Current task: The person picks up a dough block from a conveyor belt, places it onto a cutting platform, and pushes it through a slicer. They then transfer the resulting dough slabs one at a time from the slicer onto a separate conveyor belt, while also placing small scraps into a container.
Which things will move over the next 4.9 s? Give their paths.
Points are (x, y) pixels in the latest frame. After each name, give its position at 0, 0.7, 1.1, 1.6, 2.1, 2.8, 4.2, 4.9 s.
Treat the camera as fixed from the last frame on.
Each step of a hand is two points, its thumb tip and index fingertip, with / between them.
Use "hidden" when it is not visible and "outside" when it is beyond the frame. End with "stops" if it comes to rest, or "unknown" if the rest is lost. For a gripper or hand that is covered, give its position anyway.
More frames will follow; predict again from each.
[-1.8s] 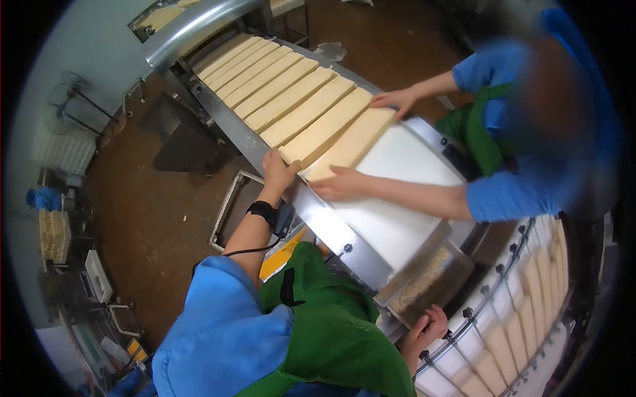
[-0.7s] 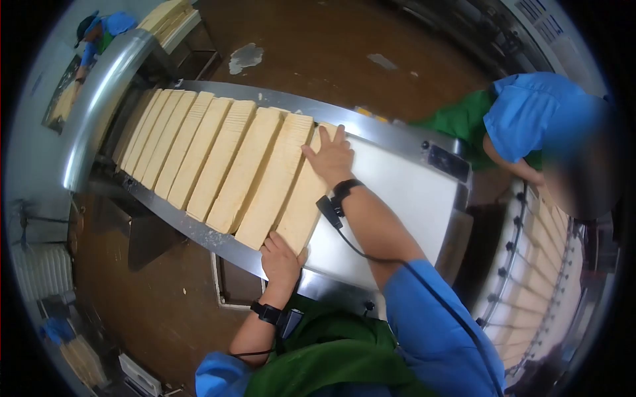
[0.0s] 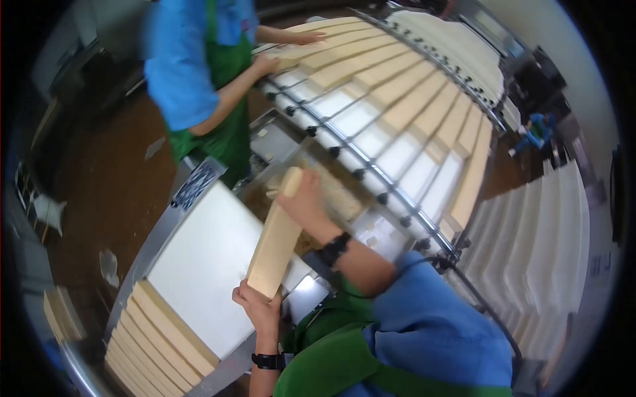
long pale dough slab: (275, 233) (457, 187) (465, 172) (467, 174) hidden hidden hidden hidden
long pale dough slab: (175, 328) (175, 328) (175, 328) (175, 328) (183, 319) (191, 316) (409, 195) (436, 169)
small dough scrap: hidden hidden hidden hidden hidden hidden (399, 215) (361, 225)
left hand: (278, 290)/(247, 278) (436, 231)/(446, 210) (426, 212)/(434, 186) (300, 261)/(291, 255) (226, 359)/(211, 374) (224, 351)/(204, 365) (402, 230)/(406, 204) (410, 212)/(417, 189)
right hand: (282, 195)/(306, 170) (453, 159)/(462, 156) (446, 159)/(454, 146) (385, 178)/(385, 169) (242, 269)/(239, 262) (149, 307)/(137, 279) (427, 151)/(433, 154) (425, 178)/(429, 165)

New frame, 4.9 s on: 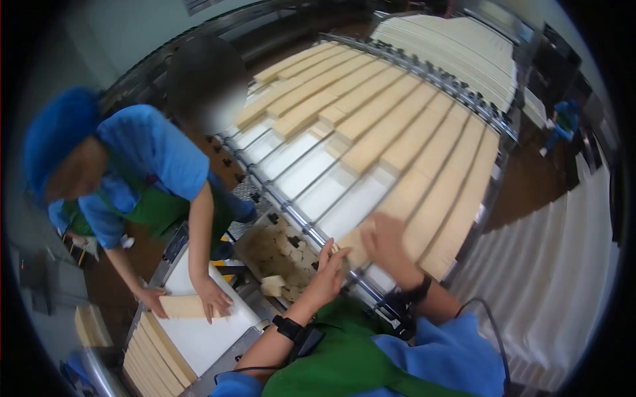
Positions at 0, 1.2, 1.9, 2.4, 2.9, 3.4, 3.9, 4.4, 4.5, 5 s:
long pale dough slab: (167, 349) (167, 349) (167, 349) (167, 349) (167, 349) (167, 349) (173, 344) (174, 343) (175, 342) (191, 324)
left hand: (341, 273)/(347, 249) (277, 318)/(272, 323) (274, 319)/(268, 325) (275, 320)/(270, 326) (272, 322)/(266, 328) (216, 350)/(209, 347) (200, 375)/(185, 382) (200, 370)/(183, 376) (204, 369)/(186, 374) (209, 365)/(188, 358)
right hand: (366, 234)/(371, 218) (349, 269)/(345, 263) (350, 268)/(346, 261) (355, 266)/(350, 258) (354, 269)/(347, 266) (307, 278)/(301, 271) (215, 317)/(208, 310) (151, 328)/(144, 313) (146, 327)/(140, 313) (167, 302)/(167, 278)

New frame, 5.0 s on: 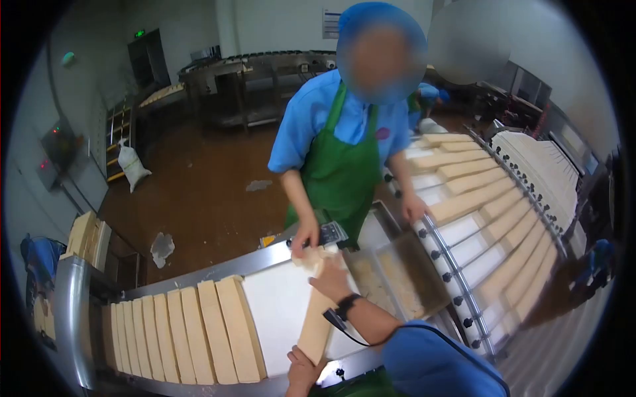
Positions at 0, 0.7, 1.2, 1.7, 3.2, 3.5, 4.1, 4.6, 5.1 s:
long pale dough slab: (319, 313) (460, 287) (494, 261) (496, 262) (496, 262) hidden hidden hidden hidden
long pale dough slab: (216, 332) (216, 332) (216, 332) (216, 332) (216, 332) (240, 331) (255, 335) (294, 326) (386, 289)
left hand: (325, 361)/(292, 348) (453, 308)/(454, 283) (469, 287)/(472, 269) (415, 339)/(410, 333) (388, 354)/(385, 349) (279, 366)/(250, 366) (268, 373)/(236, 372) (292, 370)/(264, 357) (364, 329)/(349, 305)
right hand: (311, 281)/(327, 258) (485, 259)/(493, 261) (487, 266)/(496, 254) (432, 291)/(432, 285) (433, 280)/(431, 282) (408, 287)/(411, 285) (225, 299)/(225, 279) (277, 287)/(293, 265) (420, 259)/(442, 252)

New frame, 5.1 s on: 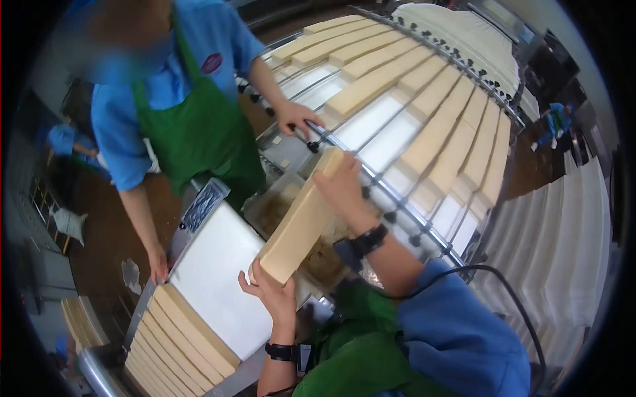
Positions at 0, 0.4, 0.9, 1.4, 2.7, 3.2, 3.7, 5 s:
long pale dough slab: (302, 216) (347, 133) (364, 122) (378, 111) hidden hidden hidden hidden
long pale dough slab: (183, 342) (183, 342) (183, 342) (183, 342) (190, 333) (201, 325) (267, 259) hidden
small dough scrap: hidden hidden (335, 138) (343, 148) hidden hidden hidden hidden
left hand: (288, 277)/(256, 260) (331, 168)/(317, 141) (341, 146)/(331, 129) (345, 161)/(332, 143) (225, 363)/(209, 373) (228, 360)/(208, 365) (260, 319)/(226, 308) (306, 297)/(301, 289)
right hand: (316, 174)/(344, 154) (375, 100)/(389, 103) (392, 94)/(397, 96) (376, 118)/(384, 104) (173, 311)/(162, 292) (167, 305)/(162, 282) (267, 219)/(293, 192) (351, 239)/(343, 217)

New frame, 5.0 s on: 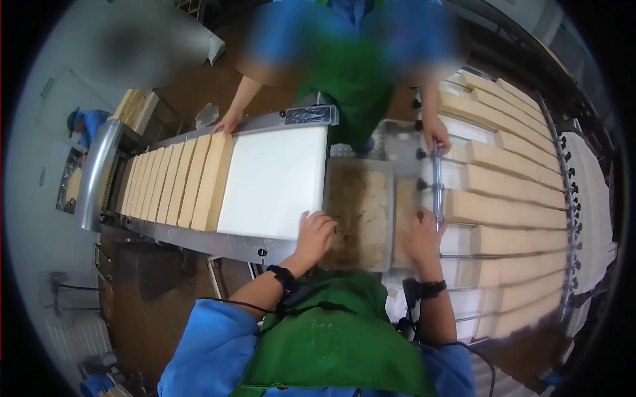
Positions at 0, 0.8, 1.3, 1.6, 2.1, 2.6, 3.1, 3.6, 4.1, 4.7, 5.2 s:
left hand: (333, 234)/(337, 225) (290, 230)/(289, 197) (415, 327)/(470, 281) (476, 287)/(499, 263) (466, 289)/(483, 269) (363, 258)/(372, 234) (319, 244)/(315, 243) (320, 244)/(314, 244) (313, 245)/(307, 246) (278, 250)/(275, 241) (187, 246)/(181, 242)
right hand: (400, 232)/(411, 214) (401, 235)/(408, 216) (400, 230)/(409, 215) (399, 229)/(407, 218) (399, 231)/(405, 218) (399, 232)/(406, 221) (399, 233)/(406, 223) (399, 234)/(404, 222) (397, 234)/(402, 221) (391, 233)/(398, 222) (375, 224)/(387, 214)

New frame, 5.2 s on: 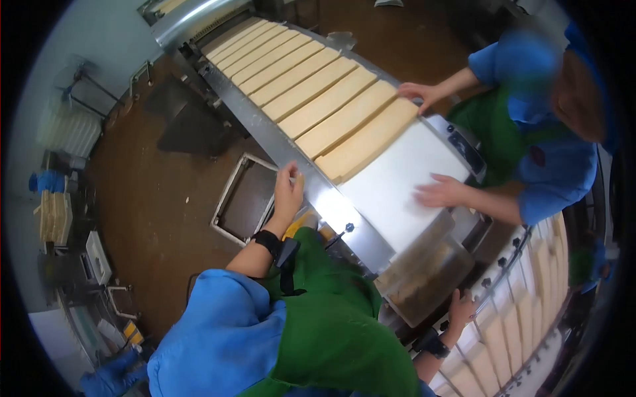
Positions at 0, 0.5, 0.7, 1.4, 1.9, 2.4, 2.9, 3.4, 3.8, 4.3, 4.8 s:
long pale dough slab: (335, 112) (344, 106) (347, 100) (375, 113) (413, 158) (446, 373) outside outside outside hidden hidden
long pale dough slab: (300, 86) (300, 86) (300, 86) (300, 86) (300, 86) (300, 86) (300, 86) (300, 86) (300, 86) (300, 86) (338, 112)
left hand: (302, 176)/(296, 165) (318, 148)/(304, 132) (325, 153)/(308, 131) (336, 159)/(328, 131) (357, 173)/(357, 142) (407, 331)/(422, 345) (383, 382)/outside (389, 383)/(389, 392) (415, 374)/(422, 375) (423, 243)/(432, 225) (305, 140)/(286, 117)
right hand: (455, 291)/(464, 289) (370, 172)/(373, 167) (355, 119)/(368, 106) (401, 108)/(422, 109) (432, 142)/(456, 154) (448, 384)/(437, 392) outside outside outside (469, 339)/(470, 330) (402, 175)/(405, 168)

